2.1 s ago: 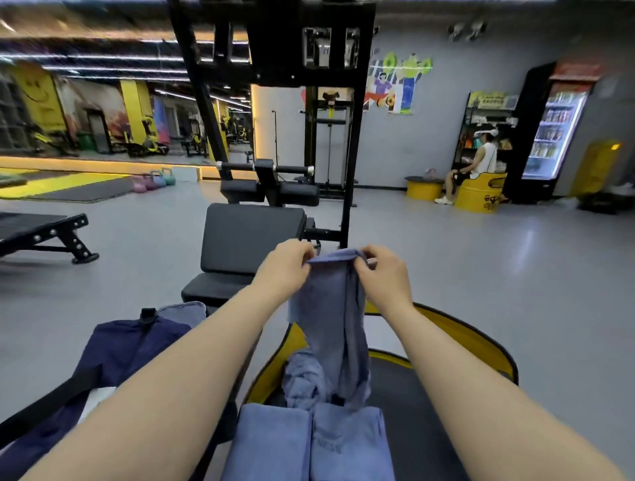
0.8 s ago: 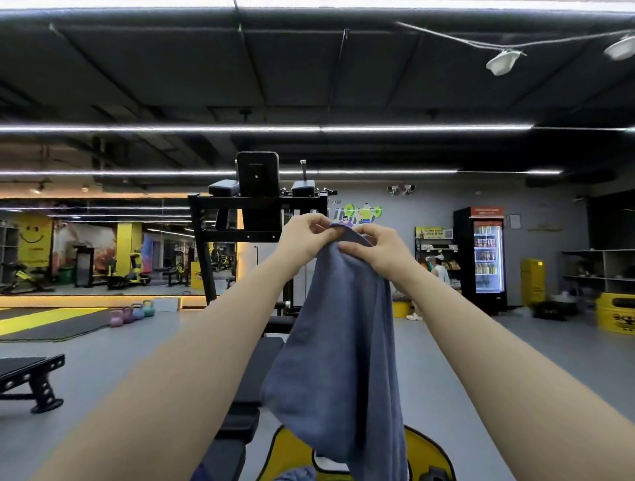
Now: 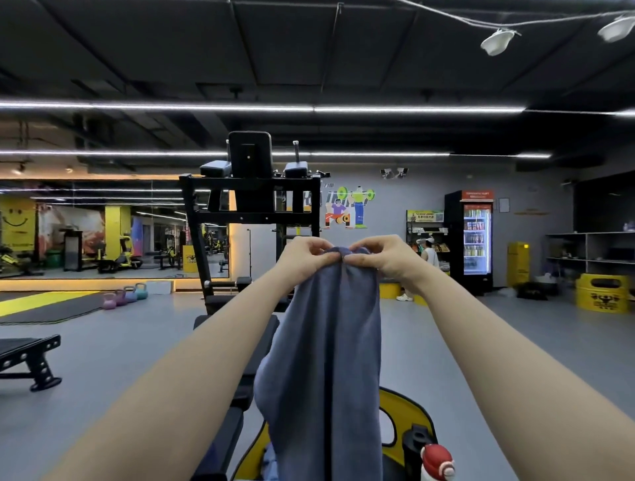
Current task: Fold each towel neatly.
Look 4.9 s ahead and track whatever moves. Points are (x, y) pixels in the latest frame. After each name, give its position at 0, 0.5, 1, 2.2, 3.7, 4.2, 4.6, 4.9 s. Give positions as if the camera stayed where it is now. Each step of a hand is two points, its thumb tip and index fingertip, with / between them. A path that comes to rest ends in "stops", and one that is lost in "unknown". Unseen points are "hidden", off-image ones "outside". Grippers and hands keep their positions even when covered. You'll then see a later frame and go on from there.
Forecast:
blue yoga fitness towel: (325, 372) (342, 379) (351, 386) (338, 475) outside outside outside outside
left hand: (340, 254)/(339, 255) (287, 270)/(288, 266) (283, 234)/(288, 231) (292, 337)/(294, 336) outside outside outside outside
right hand: (345, 257)/(345, 254) (393, 238)/(392, 235) (439, 229)/(435, 225) (388, 341)/(388, 342) outside outside outside outside

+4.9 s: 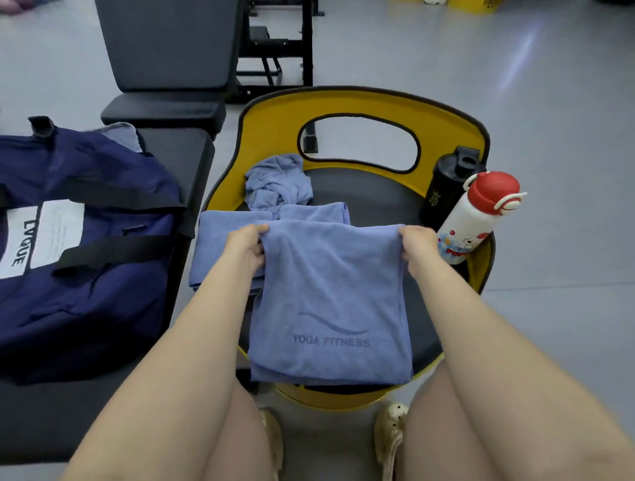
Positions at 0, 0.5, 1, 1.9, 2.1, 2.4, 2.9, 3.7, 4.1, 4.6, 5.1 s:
blue yoga fitness towel: (332, 300) (340, 297) (353, 296) (350, 288) (346, 287) (347, 294) (355, 303) (342, 293) (341, 295) (340, 294) (342, 288)
left hand: (269, 230)/(264, 230) (255, 218)/(257, 213) (240, 226)/(251, 222) (207, 221)/(197, 200) (199, 216)/(189, 203) (196, 217)/(179, 201) (211, 233)/(194, 200) (265, 247)/(257, 206) (272, 228)/(251, 214) (275, 239)/(277, 228) (275, 218)/(268, 209)
right hand: (399, 234)/(395, 232) (434, 215)/(432, 210) (477, 211)/(475, 205) (500, 209)/(498, 196) (499, 208)/(500, 196) (505, 210)/(512, 202) (507, 230)/(508, 201) (405, 245)/(416, 209) (395, 238)/(408, 219) (395, 223)/(396, 222) (411, 216)/(411, 209)

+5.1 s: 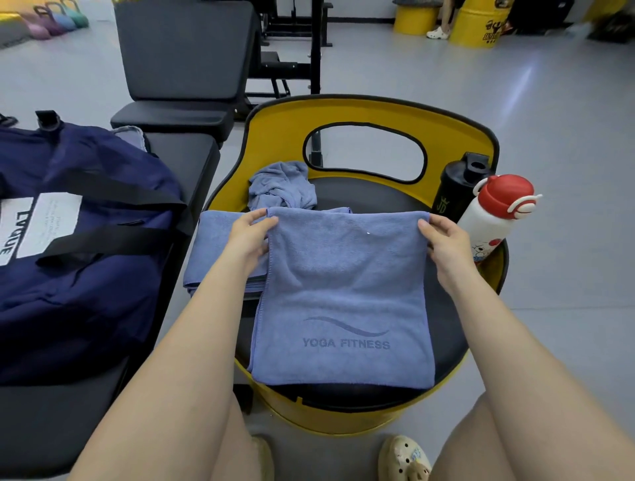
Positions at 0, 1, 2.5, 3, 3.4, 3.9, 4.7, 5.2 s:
blue yoga fitness towel: (345, 296) (346, 343) (346, 338) (349, 349) stops
left hand: (277, 219)/(270, 210) (261, 334)/(272, 335) (274, 310)/(265, 310) (263, 307)/(261, 309) (270, 322)/(261, 304) (335, 338)/(329, 309) (287, 332)/(281, 303) (275, 333)/(266, 336)
right hand: (419, 220)/(419, 213) (432, 326)/(426, 321) (352, 344)/(352, 315) (362, 370)/(357, 324) (359, 367)/(355, 320) (354, 356)/(356, 315) (391, 333)/(402, 304) (356, 340)/(364, 308)

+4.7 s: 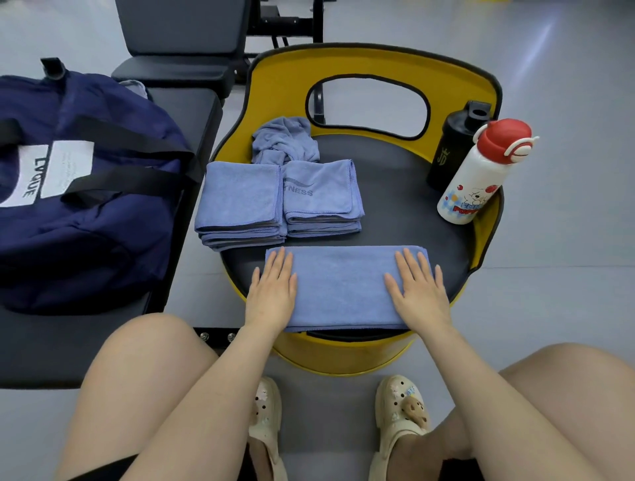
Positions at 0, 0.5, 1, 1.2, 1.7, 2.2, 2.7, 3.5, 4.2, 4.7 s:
blue yoga fitness towel: (347, 288) (349, 288) (329, 283) (335, 284) (348, 281) (366, 277) (374, 281) (369, 281) (366, 280) (343, 214)
left hand: (293, 272)/(287, 248) (281, 274)/(273, 277) (261, 248)/(259, 250) (280, 248)/(279, 244) (304, 260)/(312, 246) (357, 278)/(347, 249) (375, 282)/(367, 252) (352, 275)/(327, 249) (339, 272)/(330, 267) (311, 211)/(298, 198)
right hand: (389, 274)/(400, 250) (356, 279)/(364, 252) (328, 276)/(339, 250) (323, 266)/(327, 255) (333, 268)/(333, 273) (387, 273)/(390, 285) (404, 280)/(414, 267) (396, 275)/(401, 256) (388, 282)/(394, 280) (375, 207)/(375, 207)

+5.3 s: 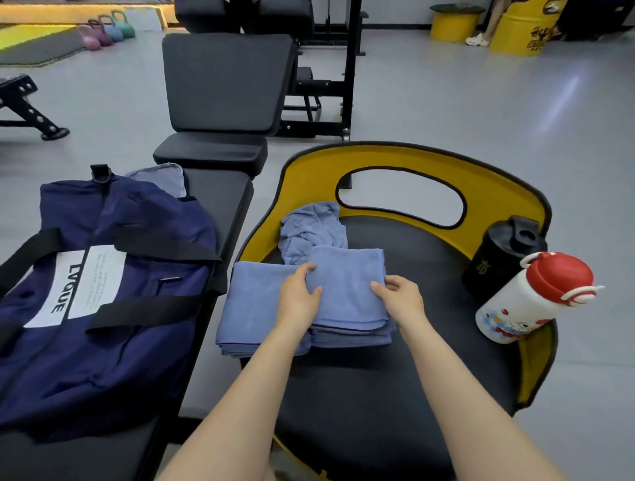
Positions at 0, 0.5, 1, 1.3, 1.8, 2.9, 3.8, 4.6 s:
blue yoga fitness towel: (312, 230) (312, 230) (312, 230) (312, 230) (308, 230) (316, 197) outside outside
left hand: (318, 284)/(314, 264) (322, 289)/(314, 271) (331, 285)/(321, 258) (326, 280)/(317, 255) (282, 254)/(278, 254) (321, 109)/(327, 107) unknown
right hand: (373, 281)/(377, 279) (376, 290)/(384, 283) (348, 288)/(355, 264) (343, 277)/(351, 250) (303, 250)/(305, 237) (330, 124)/(321, 105) unknown

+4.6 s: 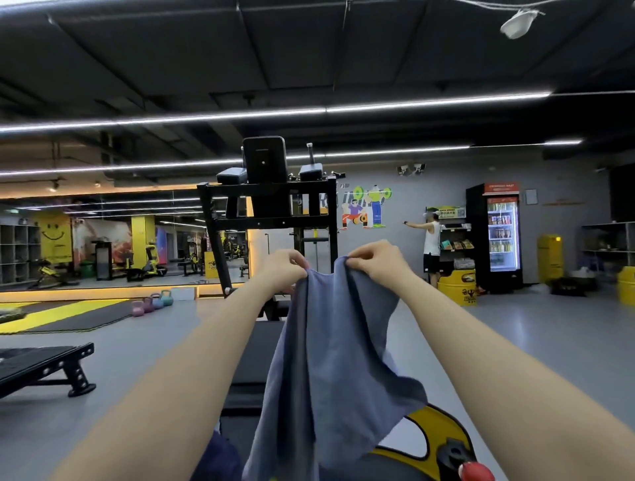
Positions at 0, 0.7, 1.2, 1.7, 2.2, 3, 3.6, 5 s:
blue yoga fitness towel: (332, 367) (345, 369) (371, 372) (375, 369) (351, 385) (361, 411) (364, 424) outside
left hand: (303, 271)/(311, 270) (324, 251)/(324, 251) (346, 252)/(341, 255) (327, 240)/(329, 239) (297, 246)/(307, 245) (297, 256)/(296, 259) (275, 263)/(275, 258) (293, 368)/(298, 364)
right hand: (347, 256)/(344, 256) (354, 277)/(353, 276) (343, 247)/(339, 248) (372, 267)/(369, 265) (399, 281)/(399, 283) (419, 286)/(414, 283) (441, 269)/(441, 270) (421, 372)/(417, 373)

